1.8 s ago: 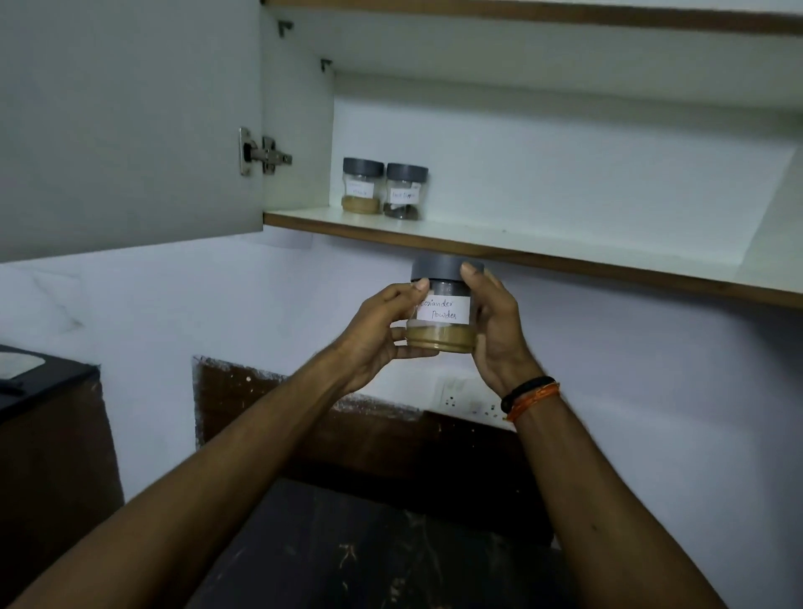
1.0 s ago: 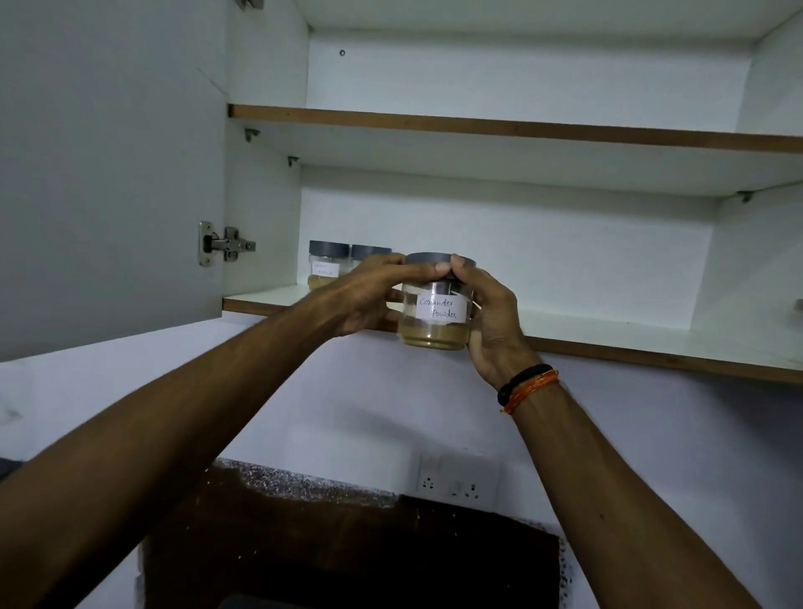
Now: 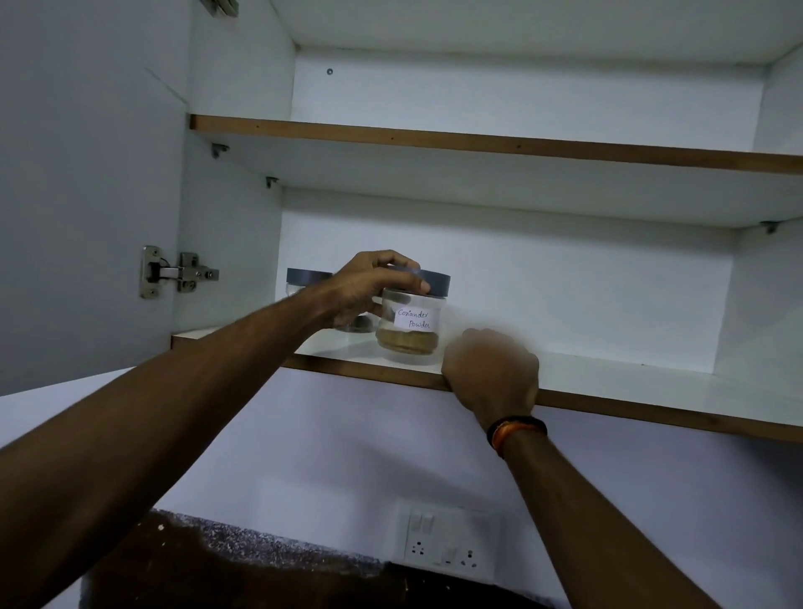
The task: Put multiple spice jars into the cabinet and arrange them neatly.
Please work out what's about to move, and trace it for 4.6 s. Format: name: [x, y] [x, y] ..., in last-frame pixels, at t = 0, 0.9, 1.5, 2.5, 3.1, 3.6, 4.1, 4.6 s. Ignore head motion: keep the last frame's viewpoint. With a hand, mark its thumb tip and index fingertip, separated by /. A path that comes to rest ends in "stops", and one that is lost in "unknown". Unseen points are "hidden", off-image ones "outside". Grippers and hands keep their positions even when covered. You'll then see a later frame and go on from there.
left hand: [419, 288]/[420, 274] [405, 297]/[409, 287] [395, 293]/[401, 284] [399, 295]/[402, 269] [420, 355]/[425, 319] [417, 549]/[420, 486] outside outside
right hand: [463, 338]/[468, 360] [461, 342]/[464, 361] [460, 342]/[464, 363] [462, 342]/[467, 368] [460, 367]/[469, 388] [441, 596]/[444, 532] outside outside

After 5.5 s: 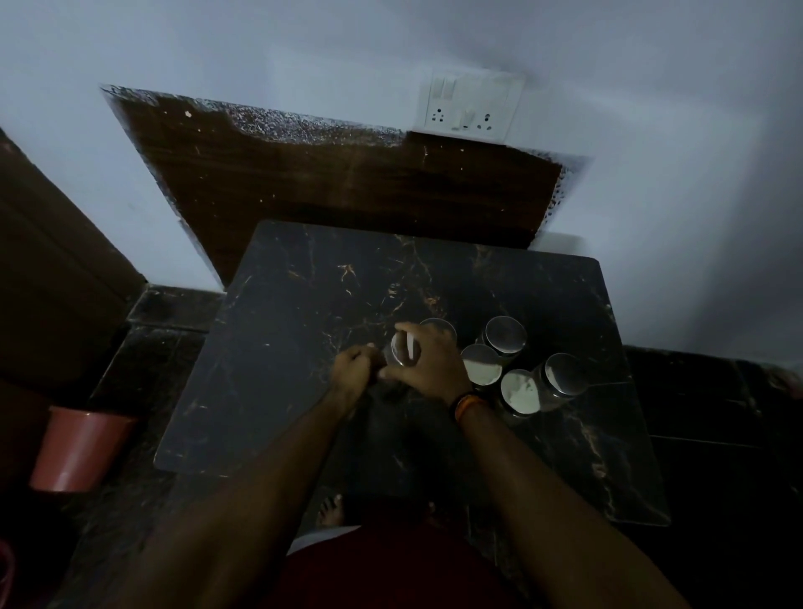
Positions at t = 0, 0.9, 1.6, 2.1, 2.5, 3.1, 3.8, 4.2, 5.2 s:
black pepper jar with silver lid: [400, 359] [411, 288] [431, 262] [471, 103] outside outside outside outside outside
left hand: [371, 347]/[384, 356] [417, 325]/[399, 292] [422, 287]/[408, 253] [447, 89]/[443, 92] outside outside outside outside outside
right hand: [382, 372]/[397, 325] [414, 262]/[451, 239] [439, 229]/[444, 212] [485, 51]/[480, 35] outside outside outside outside outside

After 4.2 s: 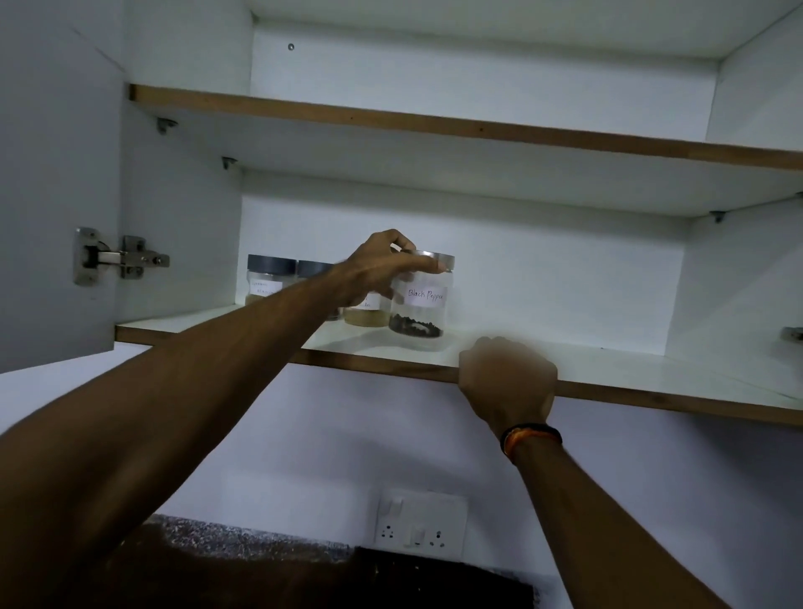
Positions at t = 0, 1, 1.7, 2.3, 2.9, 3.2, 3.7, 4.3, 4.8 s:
left hand: [437, 266]/[416, 257] [435, 285]/[428, 274] [428, 285]/[420, 276] [419, 279]/[413, 247] [435, 344]/[430, 302] [440, 420]/[434, 362] outside outside outside
right hand: [479, 354]/[487, 382] [474, 348]/[487, 373] [476, 350]/[487, 376] [475, 348]/[488, 372] [465, 382]/[478, 376] [462, 465]/[471, 404] outside outside outside

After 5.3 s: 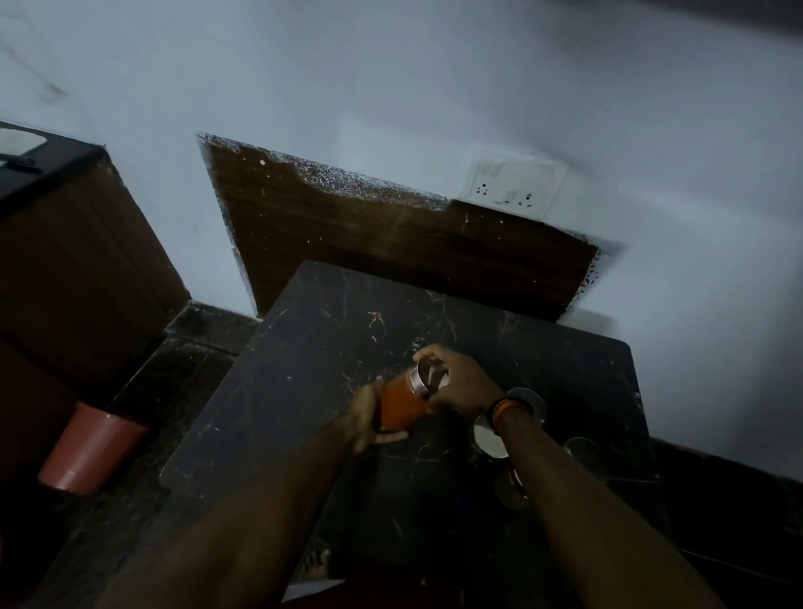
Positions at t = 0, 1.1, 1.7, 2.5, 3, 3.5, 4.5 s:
red chilli powder jar with silver lid: [410, 394] [445, 320] [468, 296] [542, 153] outside outside outside
left hand: [385, 376]/[395, 390] [453, 350]/[429, 304] [466, 322]/[448, 279] [559, 102]/[545, 93] outside outside outside
right hand: [429, 407]/[415, 357] [452, 291]/[462, 274] [483, 261]/[480, 249] [590, 71]/[572, 59] outside outside outside

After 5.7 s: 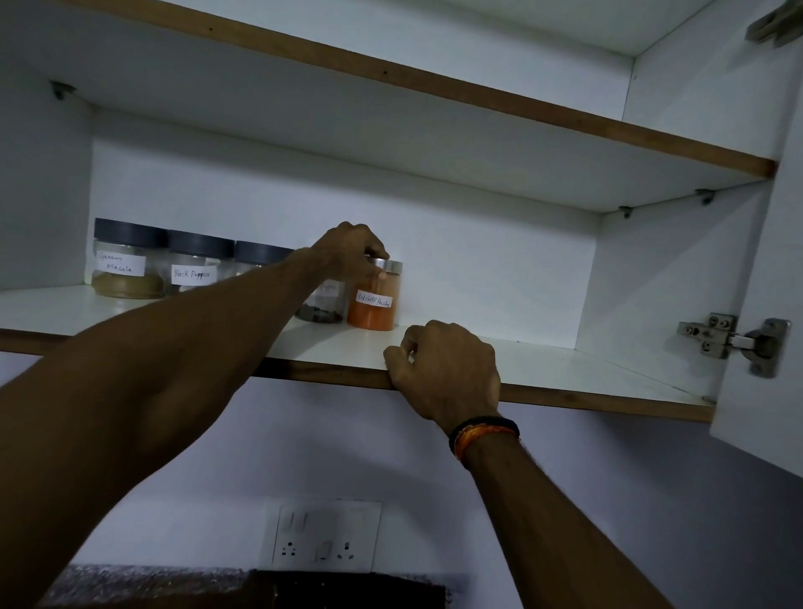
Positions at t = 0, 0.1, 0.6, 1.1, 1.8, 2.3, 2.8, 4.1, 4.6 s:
left hand: [382, 272]/[381, 258] [381, 271]/[381, 255] [365, 287]/[367, 262] [361, 359]/[356, 327] outside outside outside outside outside
right hand: [396, 338]/[410, 355] [396, 339]/[411, 355] [398, 338]/[412, 354] [402, 358]/[414, 390] outside/[402, 585] outside outside outside outside

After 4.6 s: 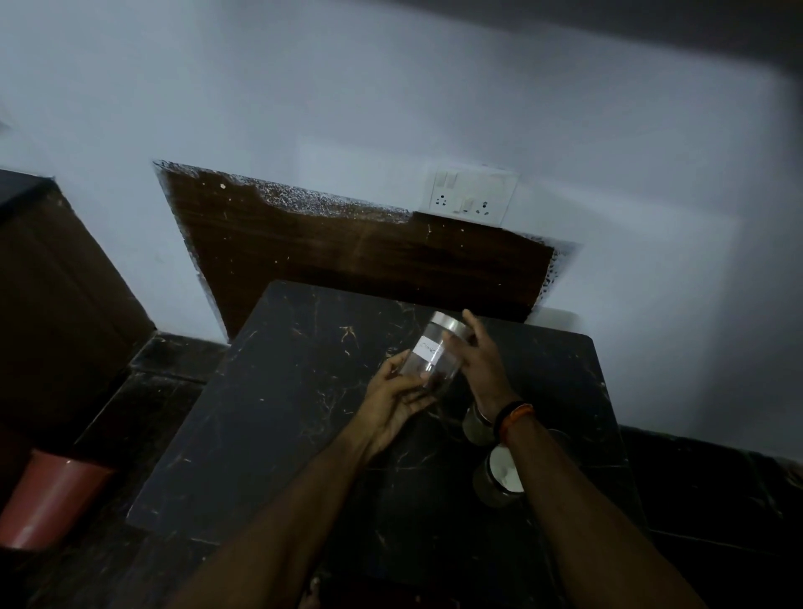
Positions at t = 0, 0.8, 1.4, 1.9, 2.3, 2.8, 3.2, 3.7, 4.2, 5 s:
cloves jar with silver lid: [434, 353] [493, 260] [603, 47] outside outside outside outside outside outside outside
left hand: [429, 379]/[420, 354] [477, 291]/[467, 255] [566, 104]/[557, 57] outside outside outside outside outside outside outside
right hand: [441, 332]/[464, 310] [504, 226]/[502, 222] outside outside outside outside outside outside stops

